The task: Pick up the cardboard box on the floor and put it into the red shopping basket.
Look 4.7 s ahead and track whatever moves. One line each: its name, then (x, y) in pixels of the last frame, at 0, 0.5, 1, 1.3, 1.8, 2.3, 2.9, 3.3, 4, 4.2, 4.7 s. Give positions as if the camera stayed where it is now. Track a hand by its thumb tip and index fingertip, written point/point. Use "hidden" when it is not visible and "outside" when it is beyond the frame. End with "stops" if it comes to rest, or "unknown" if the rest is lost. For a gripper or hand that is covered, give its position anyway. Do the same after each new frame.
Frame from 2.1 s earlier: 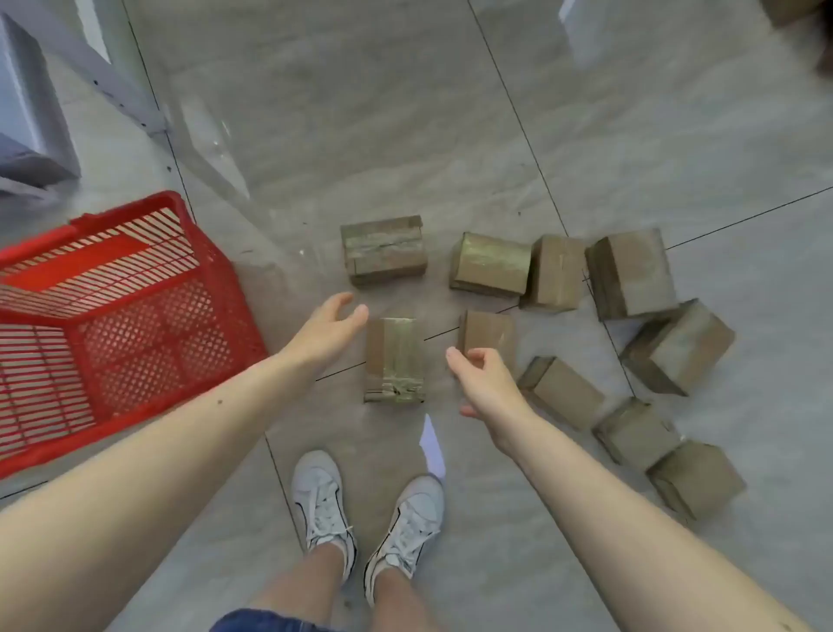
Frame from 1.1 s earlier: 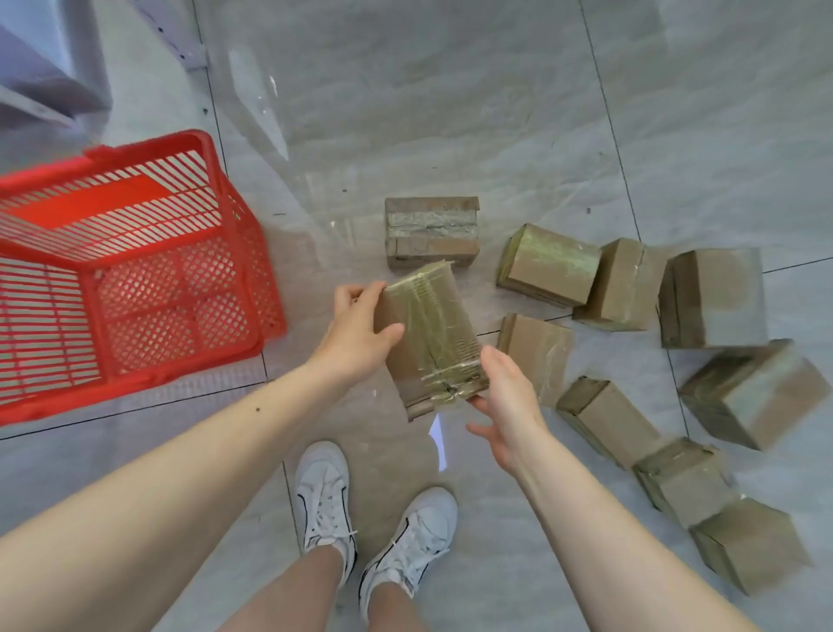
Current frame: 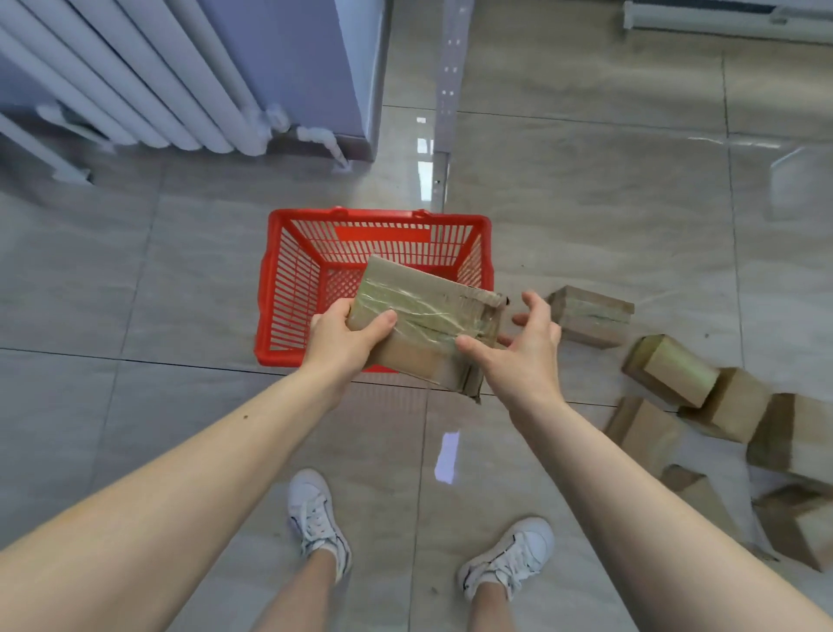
cardboard box with wrinkled tape and a torn end: (427, 324) (349, 267) (356, 275) (357, 284) (349, 284) stops
left hand: (398, 309)/(378, 308) (315, 256)/(313, 269) (325, 287)/(313, 277) (323, 292)/(320, 283) (321, 288)/(306, 280) (343, 246)/(344, 251) (521, 264)/(526, 275) (720, 392)/(729, 410) (729, 332)/(713, 339) (695, 307)/(679, 312) (608, 300)/(578, 290)
right hand: (458, 334)/(518, 285) (361, 289)/(396, 244) (368, 288)/(390, 262) (364, 295)/(387, 275) (363, 288)/(392, 274) (418, 273)/(432, 273) (600, 349)/(610, 350) (793, 499)/(796, 493) (825, 423)/(825, 421) (768, 370)/(770, 370) (641, 320)/(650, 324)

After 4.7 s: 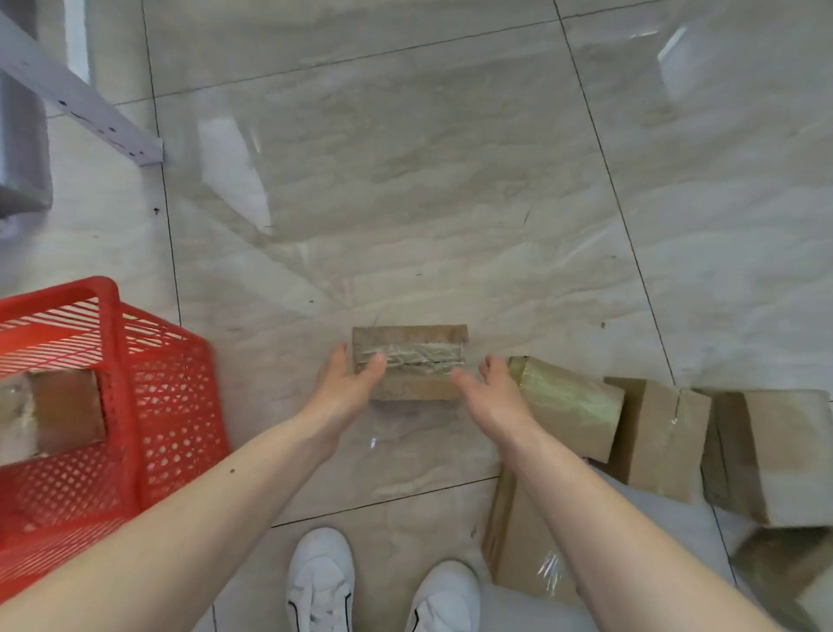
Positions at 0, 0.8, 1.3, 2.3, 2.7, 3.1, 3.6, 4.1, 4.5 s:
cardboard box with a white label: (410, 362) (368, 366) (56, 391) (49, 397) (106, 384) (87, 398) stops
left hand: (381, 351)/(348, 336) (273, 361)/(254, 359) outside outside (34, 445)/(37, 425) outside outside outside outside
right hand: (453, 365)/(488, 353) (400, 344)/(440, 359) (3, 366)/(153, 366) (66, 400)/(108, 379) (123, 397)/(152, 373) (34, 427)/(87, 386) outside outside outside

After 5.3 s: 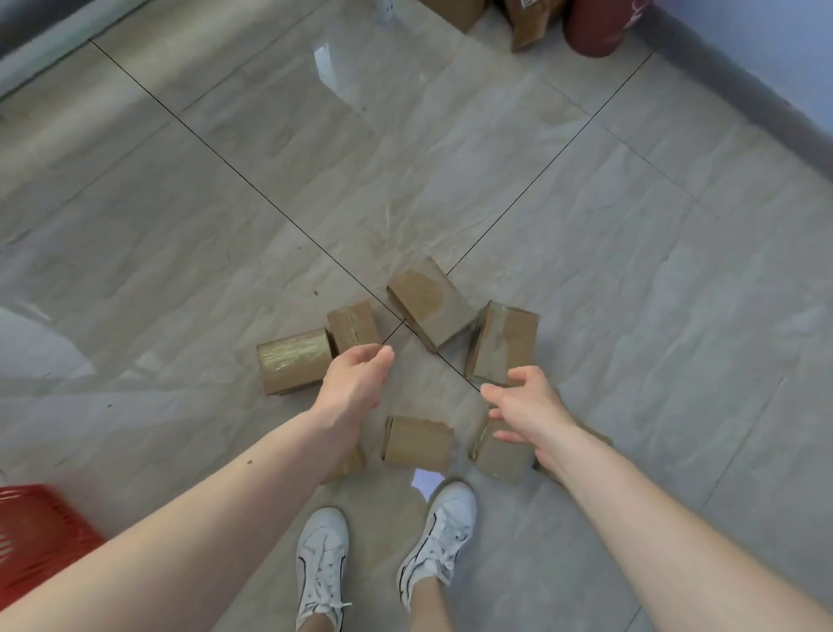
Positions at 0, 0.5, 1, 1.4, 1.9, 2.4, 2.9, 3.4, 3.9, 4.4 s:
large cardboard box with a dark patch: (431, 304) (431, 304) (438, 305) (439, 304) (379, 307) (155, 464) outside outside outside outside
left hand: (387, 344)/(384, 345) (419, 312)/(398, 302) (415, 294)/(402, 267) (406, 285)/(387, 276) (320, 301)/(294, 301) (62, 519)/(35, 521) outside outside outside outside
right hand: (482, 382)/(504, 368) (454, 337)/(476, 340) (443, 325)/(452, 330) (456, 311)/(475, 314) (428, 315)/(436, 302) (199, 457)/(232, 410) outside outside outside outside

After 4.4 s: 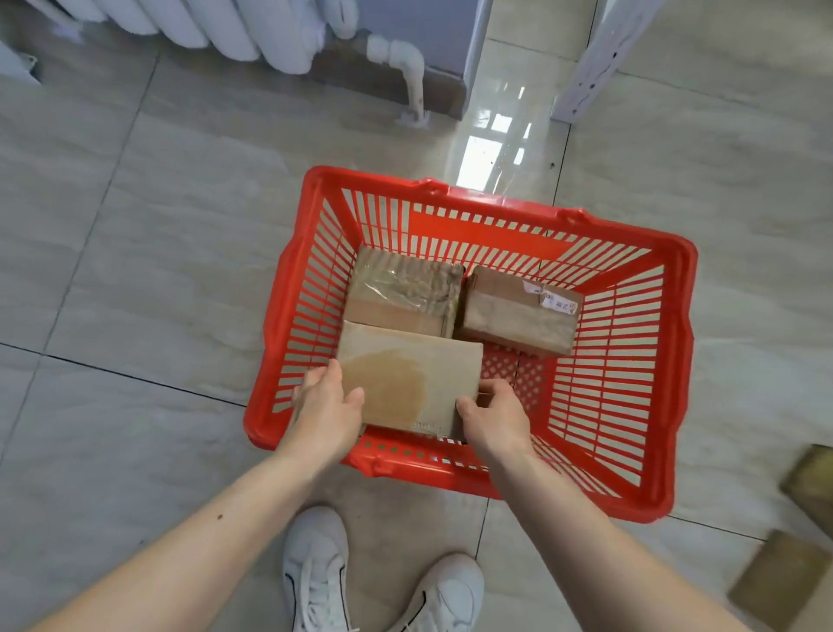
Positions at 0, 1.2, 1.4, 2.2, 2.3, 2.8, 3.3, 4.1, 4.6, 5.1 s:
large cardboard box with a dark patch: (407, 381) (391, 367) stops
left hand: (356, 387)/(335, 361) (561, 357)/(511, 314) outside/(742, 358) unknown
right hand: (459, 395)/(469, 386) (704, 474)/(706, 451) outside outside outside outside outside outside outside outside

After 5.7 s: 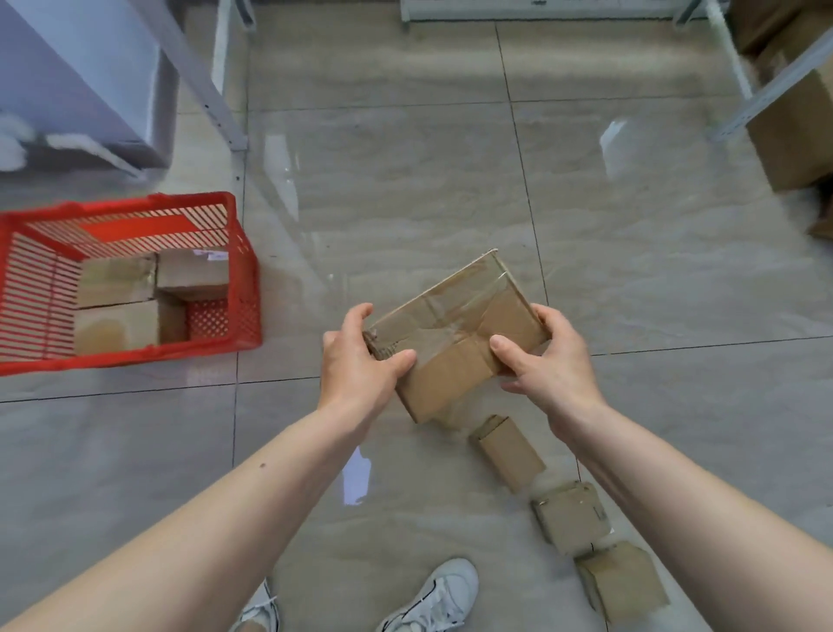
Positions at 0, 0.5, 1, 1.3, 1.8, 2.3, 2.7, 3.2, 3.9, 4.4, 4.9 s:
large two-tone taped cardboard box: (456, 336) (189, 302) (96, 279) (118, 268) (171, 293) (203, 315) stops
left hand: (415, 348)/(374, 301) (123, 329)/(107, 287) (34, 296)/(28, 276) (60, 289)/(56, 268) (112, 305)/(138, 297) (159, 321)/(172, 320) (142, 303)/(152, 297) (133, 243)/(150, 244) (366, 290)/(371, 288) (445, 262)/(444, 261) (454, 314)/(440, 298)
right hand: (491, 337)/(517, 305) (245, 306)/(248, 285) (117, 266)/(147, 263) (149, 266)/(165, 271) (193, 301)/(212, 299) (221, 326)/(244, 318) (201, 307)/(218, 302) (185, 284)/(224, 285) (441, 343)/(465, 347) (502, 310)/(518, 315) (475, 334)/(497, 341)

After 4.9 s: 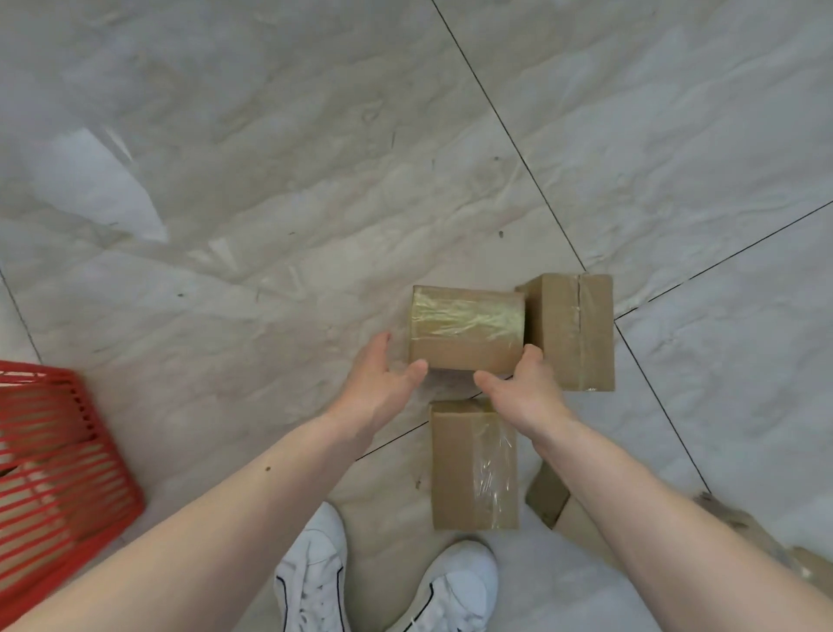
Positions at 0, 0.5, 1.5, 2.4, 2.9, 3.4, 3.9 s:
small cardboard box with yellow tape: (467, 328) (448, 320) (144, 459) outside outside outside outside
left hand: (425, 356)/(389, 324) (406, 351)/(400, 323) outside unknown
right hand: (475, 367)/(515, 351) (482, 348)/(516, 330) outside/(8, 527) outside outside outside outside

